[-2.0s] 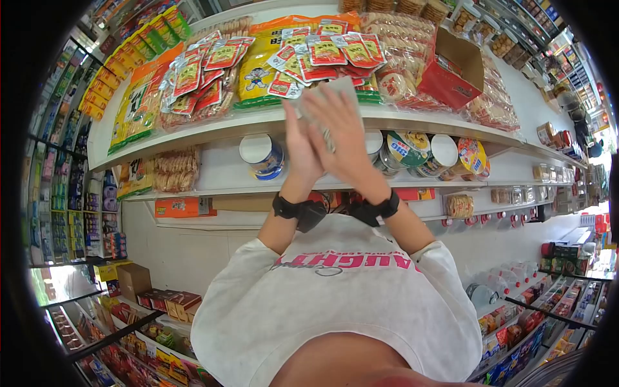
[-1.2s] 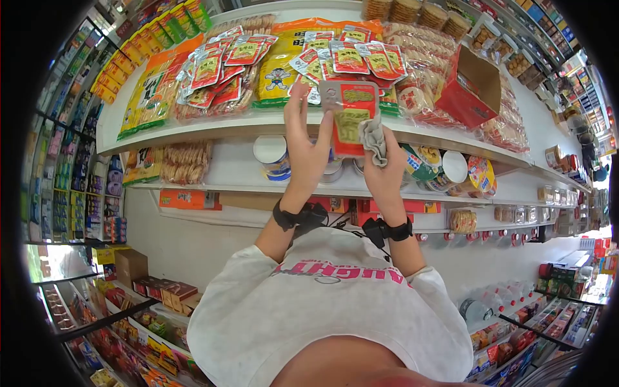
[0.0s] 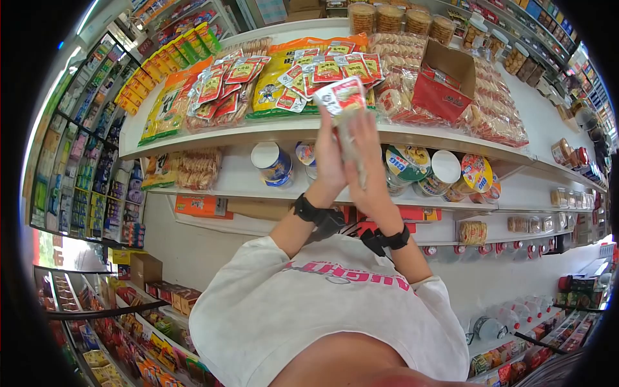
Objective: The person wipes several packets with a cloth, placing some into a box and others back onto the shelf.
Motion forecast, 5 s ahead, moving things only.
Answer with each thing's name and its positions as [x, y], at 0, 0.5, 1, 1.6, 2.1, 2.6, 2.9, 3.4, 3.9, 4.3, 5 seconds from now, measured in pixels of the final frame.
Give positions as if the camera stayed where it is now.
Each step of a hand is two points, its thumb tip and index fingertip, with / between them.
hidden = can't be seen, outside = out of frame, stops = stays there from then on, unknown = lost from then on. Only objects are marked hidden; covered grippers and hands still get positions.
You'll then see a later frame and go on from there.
grey cleaning cloth: [352, 150] [425, 158] [382, 163] [261, 140] [206, 98] [268, 149] [317, 152] [456, 78] [438, 121] [442, 111] [459, 90]
open red cardboard box: [445, 81] [445, 81] [445, 81] [445, 81] [445, 81] [445, 81] [445, 81] [442, 76] [441, 89] [443, 98] [446, 84]
red and silver snack packet: [343, 111] [403, 142] [359, 193] [260, 136] [209, 85] [211, 84] stops
red and silver snack packet: hidden hidden hidden hidden hidden hidden hidden hidden [466, 98] [455, 90] [445, 93]
left hand: [319, 109]/[347, 102] [394, 143]/[394, 131] [357, 180]/[358, 174] [230, 143]/[231, 135] [194, 102]/[185, 94] [212, 105]/[206, 92] [229, 126]/[232, 118] [337, 137]/[340, 135] [416, 136]/[420, 102] [420, 140]/[419, 120] [430, 134]/[431, 96]
right hand: [351, 154]/[355, 122] [412, 155]/[410, 147] [375, 169]/[376, 161] [250, 140]/[254, 139] [199, 94]/[209, 90] [268, 142]/[279, 140] [317, 147]/[332, 144] [450, 90]/[472, 73] [435, 136]/[450, 109] [439, 125]/[451, 110] [462, 99]/[470, 89]

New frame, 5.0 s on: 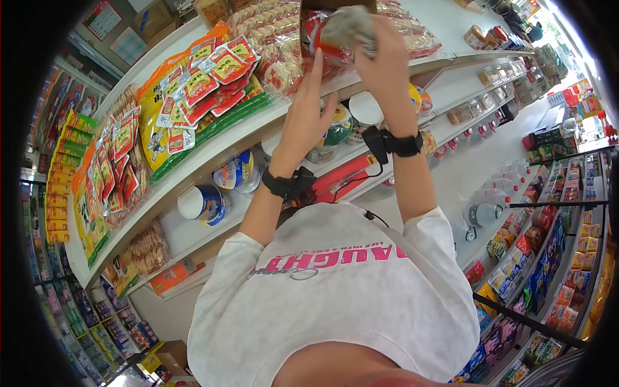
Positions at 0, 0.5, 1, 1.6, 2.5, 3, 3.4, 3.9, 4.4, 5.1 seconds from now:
grey cleaning cloth: [350, 31] [309, 102] [246, 130] [226, 139] [265, 128] [278, 115] [312, 131] [342, 145] [299, 164] [117, 170]
red and silver snack packet: [335, 41] [299, 151] [243, 130] [223, 114] [250, 120] [252, 122] [285, 139] [312, 144] [271, 146] [111, 151]
left hand: [338, 94]/[320, 53] [301, 134]/[297, 98] [217, 125]/[239, 107] [185, 136]/[212, 107] [238, 147]/[230, 107] [248, 133]/[267, 124] [272, 134]/[284, 142] [316, 151]/[310, 142] [264, 169]/[250, 154] [142, 242]/[142, 233]
right hand: [358, 40]/[363, 24] [317, 103]/[314, 85] [252, 154]/[234, 113] [230, 161]/[211, 128] [260, 143]/[245, 109] [267, 140]/[261, 124] [306, 151]/[299, 132] [331, 151]/[327, 142] [286, 168]/[284, 160] [105, 170]/[111, 162]

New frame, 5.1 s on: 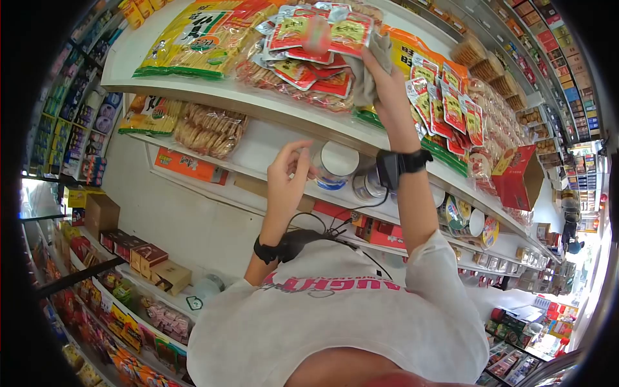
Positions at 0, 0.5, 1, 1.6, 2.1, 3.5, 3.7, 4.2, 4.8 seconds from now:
grey cleaning cloth: [368, 70] [391, 131] [518, 203] [543, 210] [518, 224] [545, 204] [546, 229] [519, 202] [497, 185]
open red cardboard box: [517, 177] [517, 177] [517, 177] [525, 181] [523, 188] [530, 195] stops
red and silver snack packet: hidden hidden hidden hidden [537, 207] hidden [564, 215] [491, 200] [487, 200]
left hand: [308, 152]/[313, 144] [222, 139]/[270, 109] [323, 151]/[344, 145] [447, 201]/[452, 192] [505, 222]/[520, 203] [501, 214]/[517, 196] [516, 205]/[520, 184] [494, 180]/[497, 176] [495, 177]/[490, 165]
right hand: [366, 54]/[360, 51] [394, 124]/[384, 118] [517, 203]/[519, 199] [536, 214]/[552, 212] [512, 230]/[528, 219] [541, 207]/[548, 203] [540, 227]/[561, 223] [505, 206]/[524, 198] [493, 190]/[499, 169]

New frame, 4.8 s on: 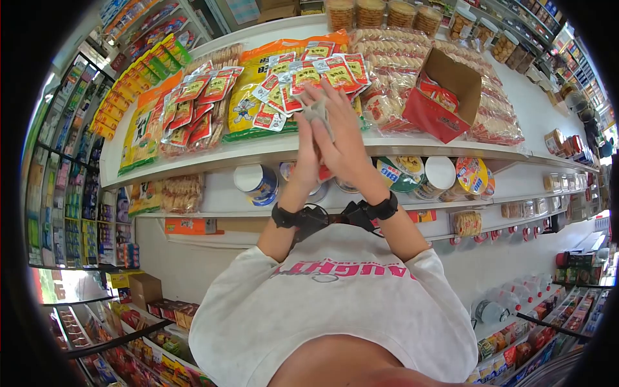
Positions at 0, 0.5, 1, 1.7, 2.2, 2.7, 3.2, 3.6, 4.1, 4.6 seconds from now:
grey cleaning cloth: [319, 116] [312, 111] [345, 109] [334, 104] [357, 94] [349, 124] [356, 126] [331, 131] [370, 139] [395, 154]
red and silver snack packet: [317, 140] [318, 129] [318, 118] [325, 125] [334, 130] [321, 117] [328, 121] [318, 108] [323, 127] [364, 131]
left hand: [292, 113]/[329, 101] [281, 106]/[322, 93] [294, 106]/[314, 103] [304, 116]/[331, 97] [331, 122]/[339, 117] [305, 107]/[317, 108] [318, 114]/[323, 105] [320, 112]/[336, 111] [300, 115]/[317, 124] [363, 139]/[355, 125]
right hand: [312, 125]/[311, 100] [311, 129]/[312, 104] [341, 118]/[334, 113] [329, 114]/[343, 76] [351, 96]/[352, 98] [335, 128]/[337, 121] [345, 130]/[348, 112] [331, 148]/[334, 102] [377, 129]/[369, 122] [388, 145]/[385, 142]

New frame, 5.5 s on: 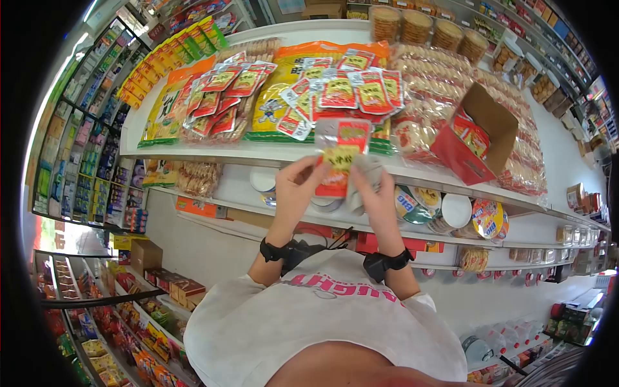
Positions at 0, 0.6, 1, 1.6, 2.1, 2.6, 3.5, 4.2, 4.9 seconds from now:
grey cleaning cloth: [365, 180] [235, 130] [226, 115] [239, 128] [439, 156] [469, 173] [455, 140] [460, 140] [517, 252]
open red cardboard box: [476, 134] [476, 134] [476, 134] [476, 134] [476, 134] [483, 140] [478, 139] [480, 146] [472, 126]
red and silver snack packet: [341, 157] [227, 114] [213, 111] [210, 96] stops
left hand: [326, 168]/[326, 160] [214, 137]/[212, 130] [208, 130]/[192, 117] [213, 113]/[200, 103] [233, 123]/[229, 114] [429, 201]/[450, 156] [435, 204]/[450, 169] [429, 209]/[450, 174] [440, 214]/[464, 179]
right hand: [357, 167]/[356, 164] [223, 127]/[231, 123] [215, 109]/[224, 107] [233, 122]/[242, 118] [428, 160]/[444, 149] [466, 186]/[480, 171] [461, 149]/[462, 135] [466, 153]/[471, 142] [526, 246]/[534, 232]

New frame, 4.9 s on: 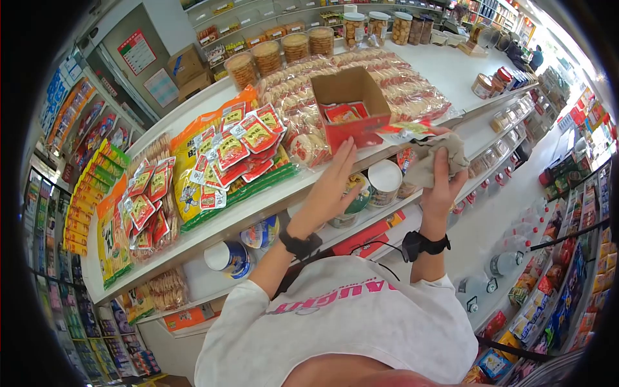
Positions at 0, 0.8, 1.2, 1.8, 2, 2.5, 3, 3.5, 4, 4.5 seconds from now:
grey cleaning cloth: [437, 160] [304, 225] [307, 226] [309, 206] [333, 173] [298, 201] [322, 155] [246, 203] [257, 189] [294, 165]
red and silver snack packet: [410, 129] [260, 210] [261, 214] [273, 202] [271, 199] [262, 197] [264, 197] [252, 179] [253, 197] [265, 183]
left hand: [361, 186]/[357, 145] [260, 205]/[262, 198] [254, 206]/[257, 191] [276, 198]/[282, 184] [269, 195]/[273, 179] [261, 190]/[264, 175] [250, 190]/[256, 176] [225, 190]/[241, 168] [220, 189]/[244, 172] [260, 188]/[257, 178]
right hand: [441, 149]/[439, 134] [301, 229]/[294, 218] [298, 230]/[294, 222] [302, 204]/[304, 191] [323, 169]/[324, 162] [282, 208]/[279, 206] [312, 160]/[316, 146] [245, 211]/[232, 173] [256, 199]/[258, 176] [294, 166]/[290, 159]

